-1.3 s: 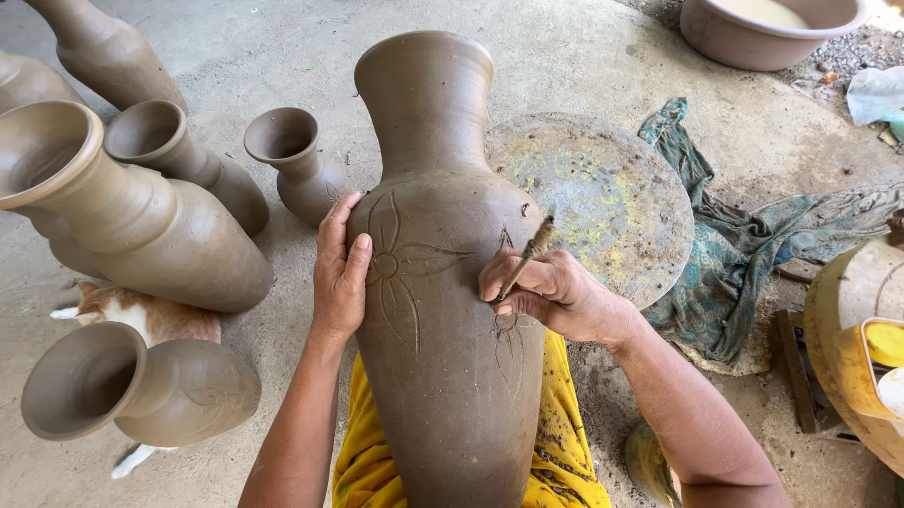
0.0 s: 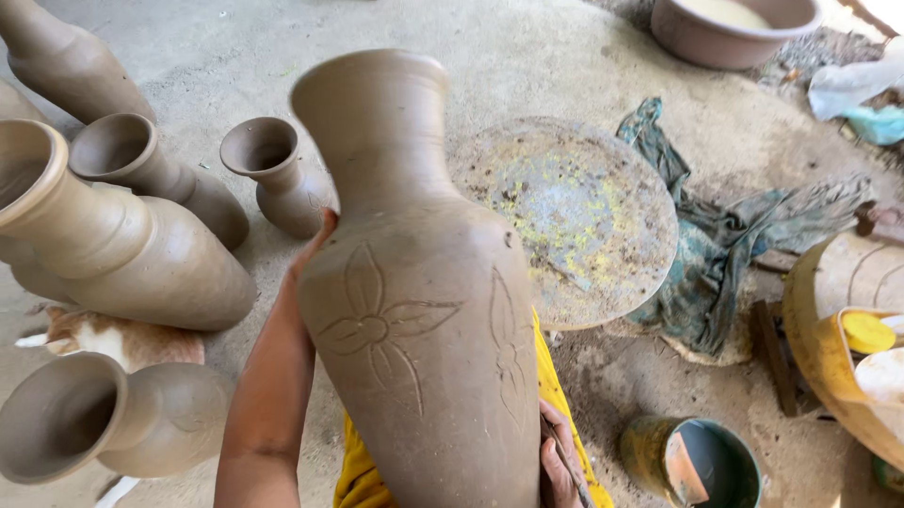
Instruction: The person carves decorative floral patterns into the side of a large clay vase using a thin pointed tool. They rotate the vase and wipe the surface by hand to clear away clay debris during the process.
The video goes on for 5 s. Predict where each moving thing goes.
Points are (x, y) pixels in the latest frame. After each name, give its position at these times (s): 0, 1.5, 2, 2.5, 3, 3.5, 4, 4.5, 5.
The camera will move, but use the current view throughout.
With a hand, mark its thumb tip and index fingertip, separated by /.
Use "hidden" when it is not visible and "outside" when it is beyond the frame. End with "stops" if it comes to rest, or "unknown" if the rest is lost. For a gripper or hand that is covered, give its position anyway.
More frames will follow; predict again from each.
large clay vase with carved flowers: (421, 303) (326, 333) (373, 349) (412, 399) (409, 388) (403, 386) (402, 383) (405, 377) (407, 373)
thin pointed carving tool: (568, 463) (552, 429) (609, 309) (627, 340) (649, 381) (547, 506) (533, 500) (533, 499) (534, 507)
left hand: (316, 206)/(368, 217) (229, 304)/(247, 257) (275, 392)/(300, 352) (336, 454)/(335, 420) (460, 497)/(426, 437) (466, 487)/(429, 432) (464, 485)/(429, 430) (473, 475)/(435, 417) (472, 462)/(433, 400)
right hand: (551, 443)/(536, 402) (510, 392)/(484, 393) (565, 309)/(551, 310) (597, 322)/(591, 317) (632, 324)/(645, 297) (510, 437)/(519, 435) (501, 428)/(515, 432) (504, 429)/(513, 434) (503, 438)/(515, 449)

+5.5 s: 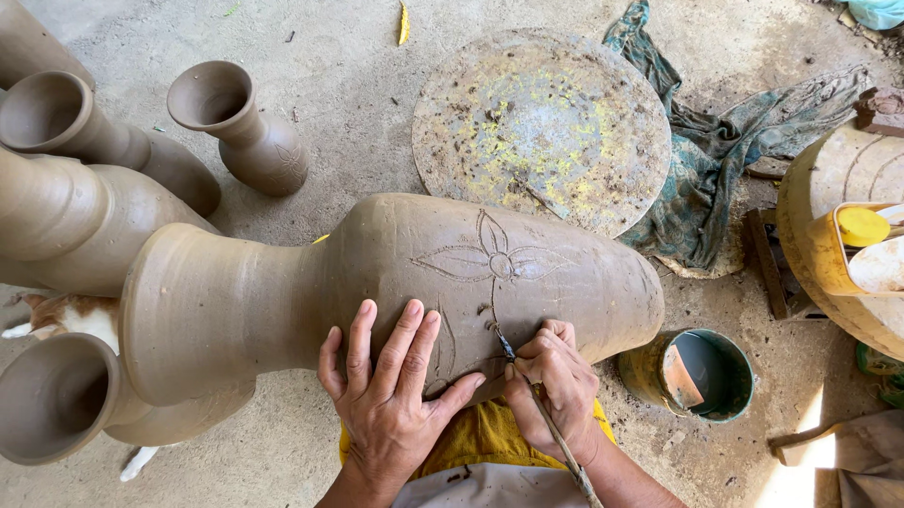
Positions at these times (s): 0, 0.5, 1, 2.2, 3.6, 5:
thin pointed carving tool: (547, 416) (563, 408) (581, 368) (579, 417) (572, 377) (578, 216)
left hand: (477, 376)/(430, 317) (474, 373)/(428, 314) (473, 389)/(425, 332) (473, 372)/(424, 312) (475, 384)/(424, 329) (610, 423)/(606, 389)
right hand: (514, 367)/(527, 374) (532, 381)/(544, 390) (529, 312)/(541, 325) (530, 356)/(551, 371) (519, 318)/(539, 330) (538, 210)/(540, 208)

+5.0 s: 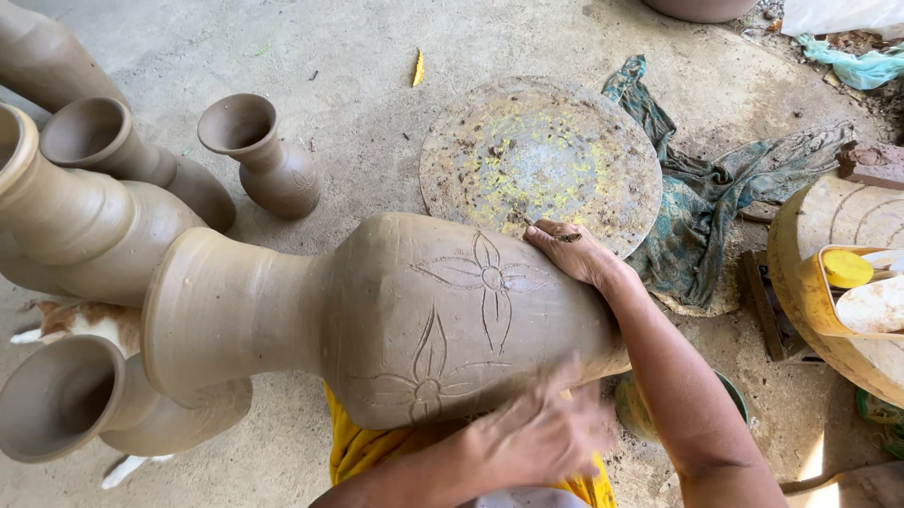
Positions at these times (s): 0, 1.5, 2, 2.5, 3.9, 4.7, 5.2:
large clay vase with carved flowers: (403, 313) (417, 262) (429, 267) (427, 260) (417, 254) (429, 243) (428, 231)
thin pointed carving tool: (568, 237) hidden (573, 303) (570, 317) (575, 375) (447, 413) (428, 356)
left hand: (587, 431)/(585, 397) (274, 160)/(311, 152) (289, 213)/(331, 189) (301, 216)/(325, 189) (402, 306)/(335, 179) (404, 318)/(331, 190) (390, 316)/(315, 181)
right hand: (530, 229)/(533, 229) (517, 297)/(517, 273) (553, 259)/(534, 240) (543, 264)/(524, 251) (558, 301)/(554, 276) (427, 360)/(423, 336) (424, 383)/(421, 338)

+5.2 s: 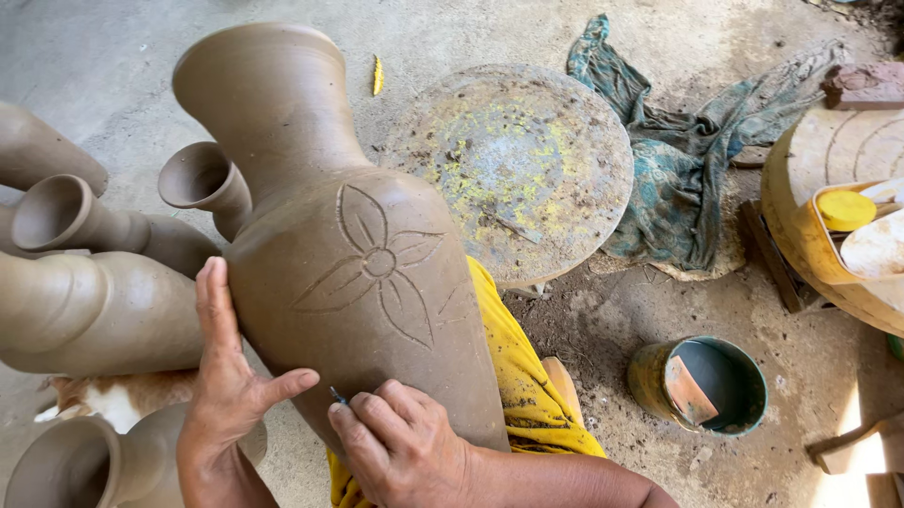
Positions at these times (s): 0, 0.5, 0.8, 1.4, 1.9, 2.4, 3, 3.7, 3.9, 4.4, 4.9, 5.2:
large clay vase with carved flowers: (346, 282) (354, 295) (343, 297) (334, 300) (348, 301) stops
thin pointed carving tool: (356, 423) (409, 448) (397, 458) (425, 441) (422, 467) (434, 456) (423, 460) (410, 467) (410, 468) (411, 474) (431, 470) (445, 465)
left hand: (318, 383)/(209, 260) (351, 373)/(237, 259) (354, 373)/(236, 259) (328, 345)/(232, 235) (217, 298)/(240, 249) (240, 277)/(244, 242) (252, 270)/(251, 236) (247, 277)/(246, 239) stops
right hand: (359, 451)/(339, 409) (372, 398)/(365, 390) (361, 404)/(352, 399) (366, 389)/(362, 386) (377, 413)/(374, 408) (383, 402)/(386, 398) (383, 396)/(387, 400) (379, 402)/(382, 412) (378, 403)/(381, 414) (377, 412)/(377, 423) (393, 418)/(385, 424) (396, 420)/(393, 424)

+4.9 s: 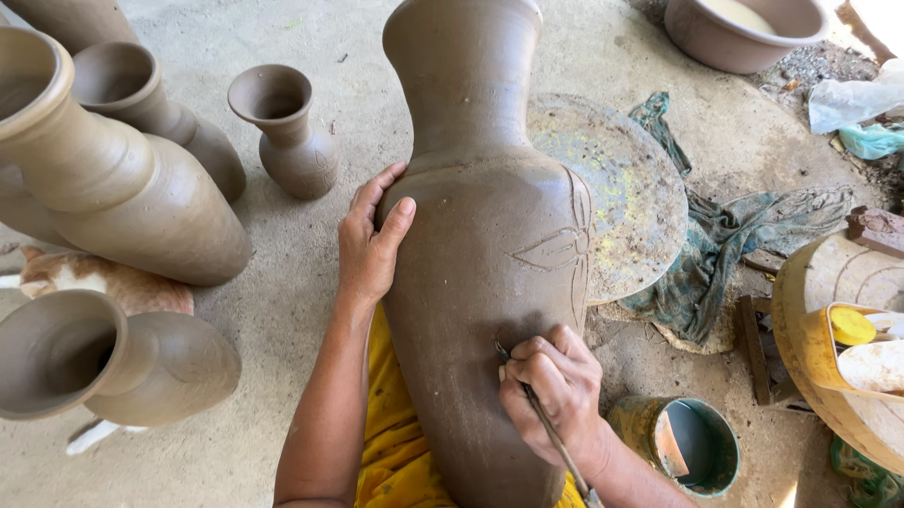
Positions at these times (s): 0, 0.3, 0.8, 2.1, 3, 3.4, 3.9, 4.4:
thin pointed carving tool: (548, 428) (563, 428) (601, 424) (628, 384) (599, 414) (584, 422) (564, 433) (555, 440)
right hand: (508, 372)/(516, 373) (510, 375)/(522, 376) (524, 369)/(532, 371) (528, 344)/(538, 338) (532, 351)/(547, 357) (530, 357)/(544, 363) (526, 363)/(539, 378) (521, 374)/(539, 391)

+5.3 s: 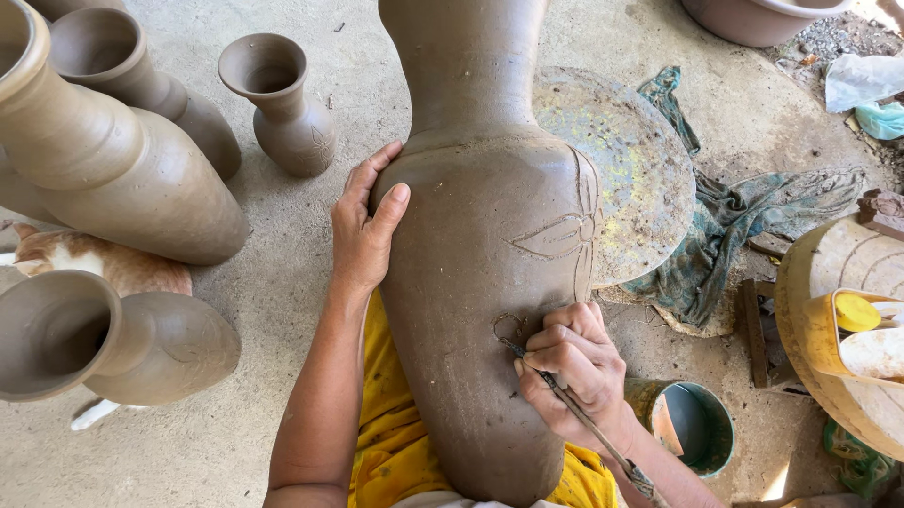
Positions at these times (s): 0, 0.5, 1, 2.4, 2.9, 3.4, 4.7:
thin pointed carving tool: (588, 421) (644, 398) (673, 325) (595, 420) (621, 405) (538, 434) (507, 453)
left hand: (406, 187)/(397, 149) (409, 189)/(398, 150) (458, 286)/(390, 192) (451, 242)/(400, 166) (449, 245)/(400, 169) (431, 229)/(387, 156) (424, 225)/(379, 154)
right hand: (521, 365)/(534, 367) (546, 359)/(564, 359) (604, 307)/(607, 306) (531, 351)/(541, 361) (531, 330)/(543, 340) (507, 363)/(518, 377) (484, 385)/(492, 399)

